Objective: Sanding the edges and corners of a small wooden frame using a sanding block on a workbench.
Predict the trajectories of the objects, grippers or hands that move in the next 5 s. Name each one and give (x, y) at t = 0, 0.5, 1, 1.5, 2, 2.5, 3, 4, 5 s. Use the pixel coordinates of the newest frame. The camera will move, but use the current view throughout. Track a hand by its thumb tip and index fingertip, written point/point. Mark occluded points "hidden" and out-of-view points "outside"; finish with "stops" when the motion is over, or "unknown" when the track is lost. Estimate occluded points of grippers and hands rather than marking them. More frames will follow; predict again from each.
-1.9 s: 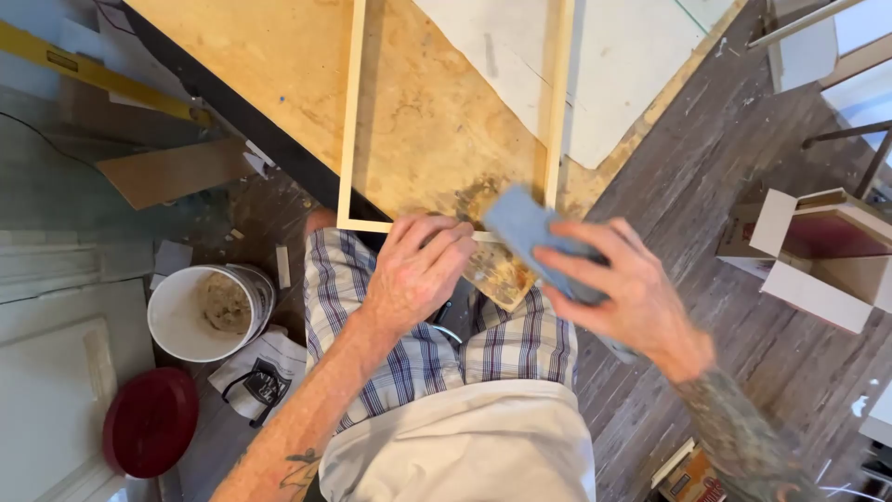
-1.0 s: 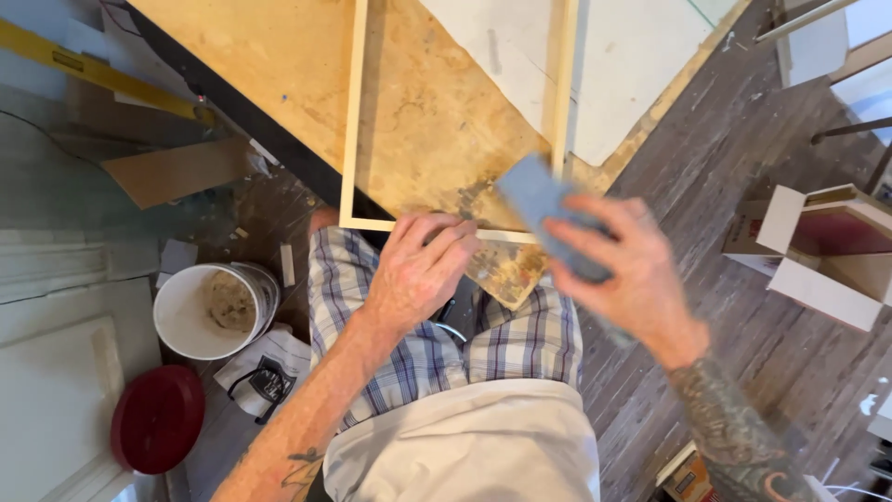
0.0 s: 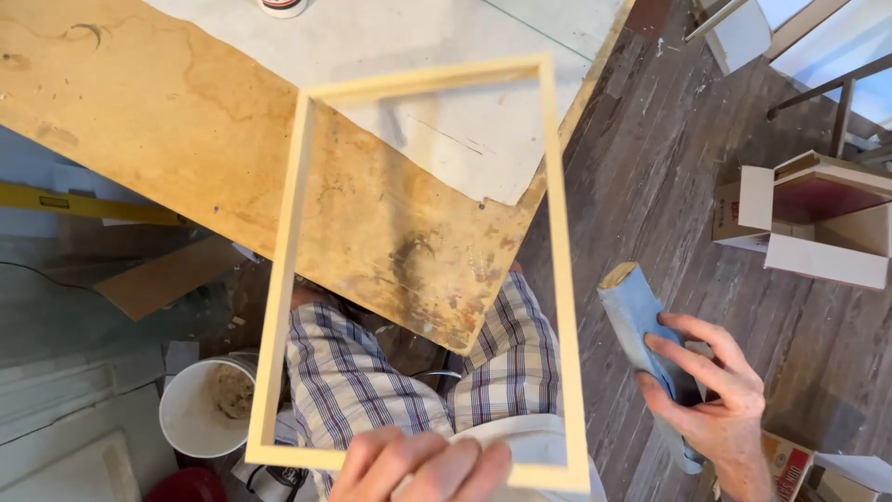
light wooden rectangular frame: (422, 272) (374, 195) (359, 167) (359, 173) (359, 166) (377, 190) stops
blue sanding block: (652, 363) (631, 373) (610, 366) (593, 356) (582, 351) (520, 293) (499, 322) (496, 319) (491, 288)
left hand: (498, 455)/(508, 441) (418, 357)/(440, 332) (418, 317)/(437, 285) (426, 307)/(438, 303) (477, 305)/(442, 246) (454, 326)/(451, 304) (454, 322)/(449, 318) (459, 324)/(451, 315) (451, 318)/(448, 314)
right hand: (644, 367)/(652, 339) (624, 378)/(630, 350) (603, 373)/(608, 345) (588, 365)/(590, 337) (574, 361)/(579, 330) (506, 301)/(505, 261) (488, 341)/(473, 300) (489, 334)/(479, 291) (484, 302)/(468, 268)

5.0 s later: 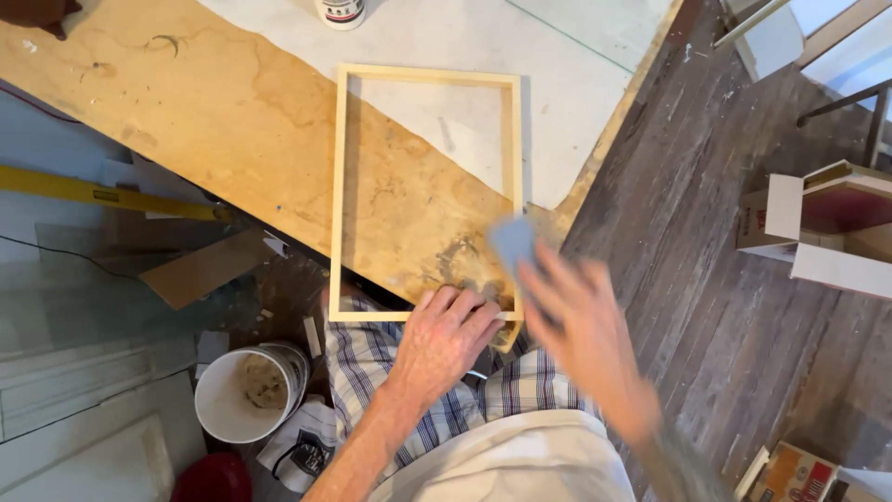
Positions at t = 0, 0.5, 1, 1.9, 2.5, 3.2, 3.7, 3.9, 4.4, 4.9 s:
blue sanding block: (537, 290) (533, 250) (535, 227) (531, 280) (536, 174) (534, 273) (538, 276) (536, 245) (532, 145) (523, 236)
right hand: (529, 303)/(515, 270) (521, 260)/(513, 225) (521, 235)/(512, 198) (522, 298)/(512, 257) (518, 187)/(516, 146) (520, 287)/(514, 243) (525, 287)/(518, 247) (529, 255)/(517, 215) (507, 163)/(508, 115) (507, 250)/(505, 198)

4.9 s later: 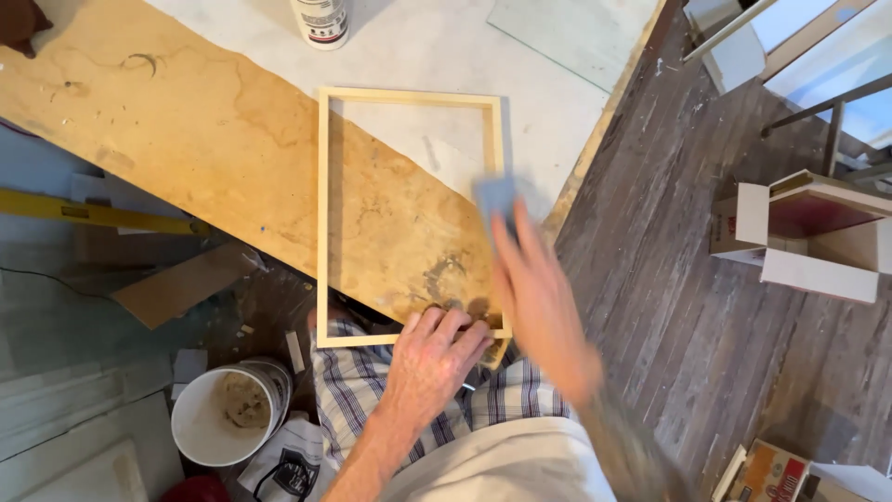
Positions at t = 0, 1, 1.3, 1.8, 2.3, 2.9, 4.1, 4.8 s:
light wooden rectangular frame: (413, 216) (414, 202) (448, 264) (409, 225) (396, 231) (396, 230) (407, 229) (396, 228)
blue sanding block: (510, 251) (616, 335) (715, 375) (653, 360) (565, 301) (556, 268) (568, 263) (570, 296)
left hand: (488, 341)/(481, 326) (560, 201)/(545, 211) (611, 229)/(595, 243) (546, 146)/(523, 157) (457, 148)/(475, 143) (466, 145)/(481, 136) (462, 156)/(484, 133) (463, 143)/(482, 136)
right hand: (495, 264)/(492, 213) (606, 331)/(614, 277) (705, 373)/(731, 322) (644, 357)/(655, 304) (545, 313)/(529, 272) (540, 274)/(527, 234) (539, 273)/(530, 222) (540, 297)/(523, 257)

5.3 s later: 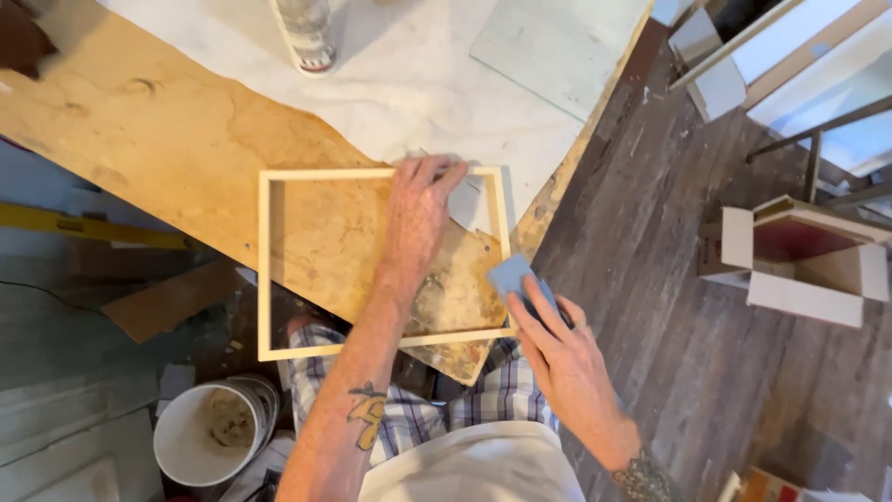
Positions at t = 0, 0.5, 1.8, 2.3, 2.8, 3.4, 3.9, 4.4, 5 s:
light wooden rectangular frame: (385, 258) (386, 257) (383, 259) (390, 269) (411, 237) stops
blue sanding block: (546, 323) (549, 319) (534, 286) (643, 372) (573, 316) (513, 183) (510, 186) (510, 183) (526, 284)
left hand: (446, 182)/(461, 162) (446, 183)/(466, 173) (452, 193)/(468, 169) (392, 160)/(413, 134) (385, 159)/(386, 117) (420, 157)/(442, 115) (421, 154)/(437, 116) (421, 154)/(439, 114) (414, 164)/(439, 116)
right hand: (521, 336)/(511, 294) (523, 321)/(504, 286) (511, 280)/(498, 250) (629, 368)/(643, 322) (549, 320)/(555, 275) (488, 179)/(480, 148) (483, 183)/(480, 147) (489, 180)/(475, 146) (506, 285)/(491, 238)

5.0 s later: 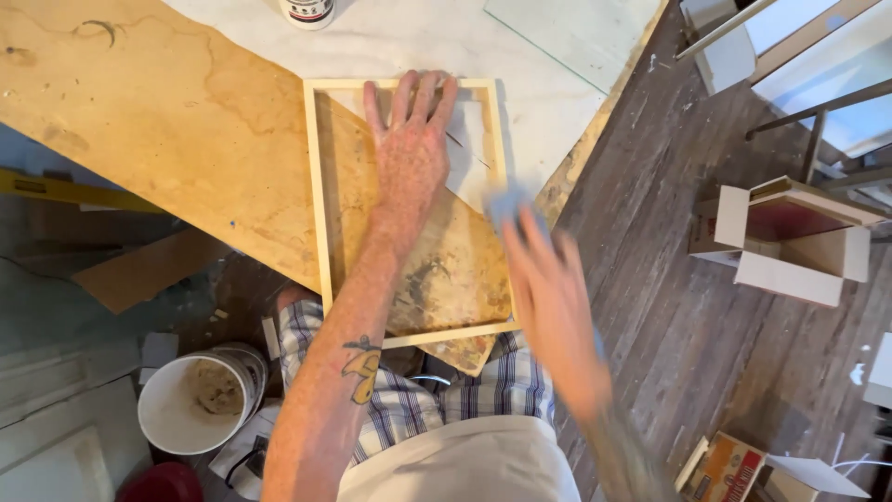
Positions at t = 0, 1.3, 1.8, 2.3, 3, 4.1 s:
blue sanding block: (544, 268) (530, 159) (529, 157) (530, 200) (525, 176) (564, 330)
left hand: (419, 130)/(448, 75) (425, 122)/(451, 75) (430, 115)/(453, 74) (425, 125)/(448, 75) (431, 127)/(451, 85) (437, 107)/(451, 79)
right hand: (521, 268)/(507, 217) (504, 154)/(495, 116) (503, 154)/(490, 116) (506, 191)/(497, 147) (499, 168)/(491, 124) (533, 329)/(515, 287)

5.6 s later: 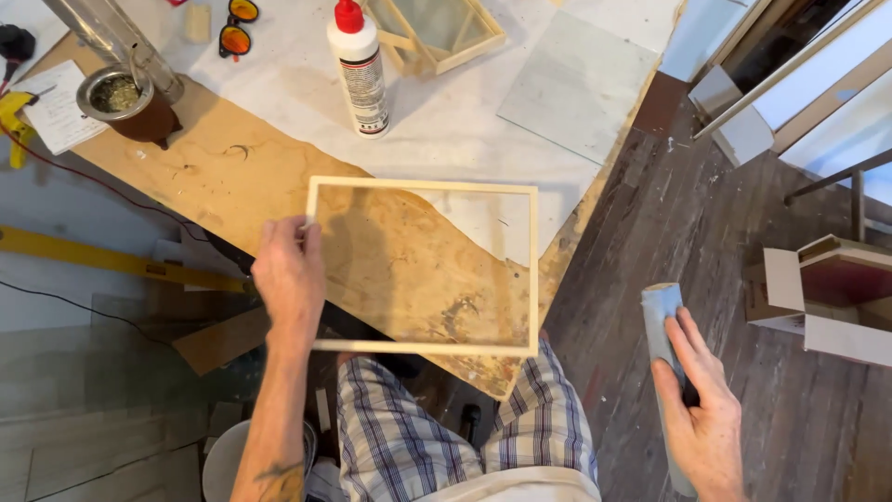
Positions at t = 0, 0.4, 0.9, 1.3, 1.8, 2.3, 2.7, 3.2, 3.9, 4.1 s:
light wooden rectangular frame: (421, 266) (430, 258) (432, 260) (432, 260) (449, 262) (426, 260) (407, 269) stops
blue sanding block: (672, 383) (672, 389) (672, 381) (665, 374) (659, 343) (630, 342) (572, 297) (545, 275) (535, 281) (545, 326)
left hand: (313, 226)/(307, 225) (342, 218)/(330, 202) (495, 260)/(503, 250) (519, 268)/(513, 259) (489, 208)/(497, 196) (466, 201)/(474, 189) (457, 208)/(474, 198) (459, 207)/(471, 194) (459, 205)/(470, 196) (449, 203)/(470, 187)
right hand: (658, 369)/(671, 322) (656, 372)/(668, 326) (657, 368)/(666, 326) (649, 360)/(661, 322) (648, 382)/(644, 348) (619, 346)/(628, 307) (557, 297)/(548, 259) (527, 274)/(514, 240) (513, 276)/(498, 241) (523, 323)/(509, 288)

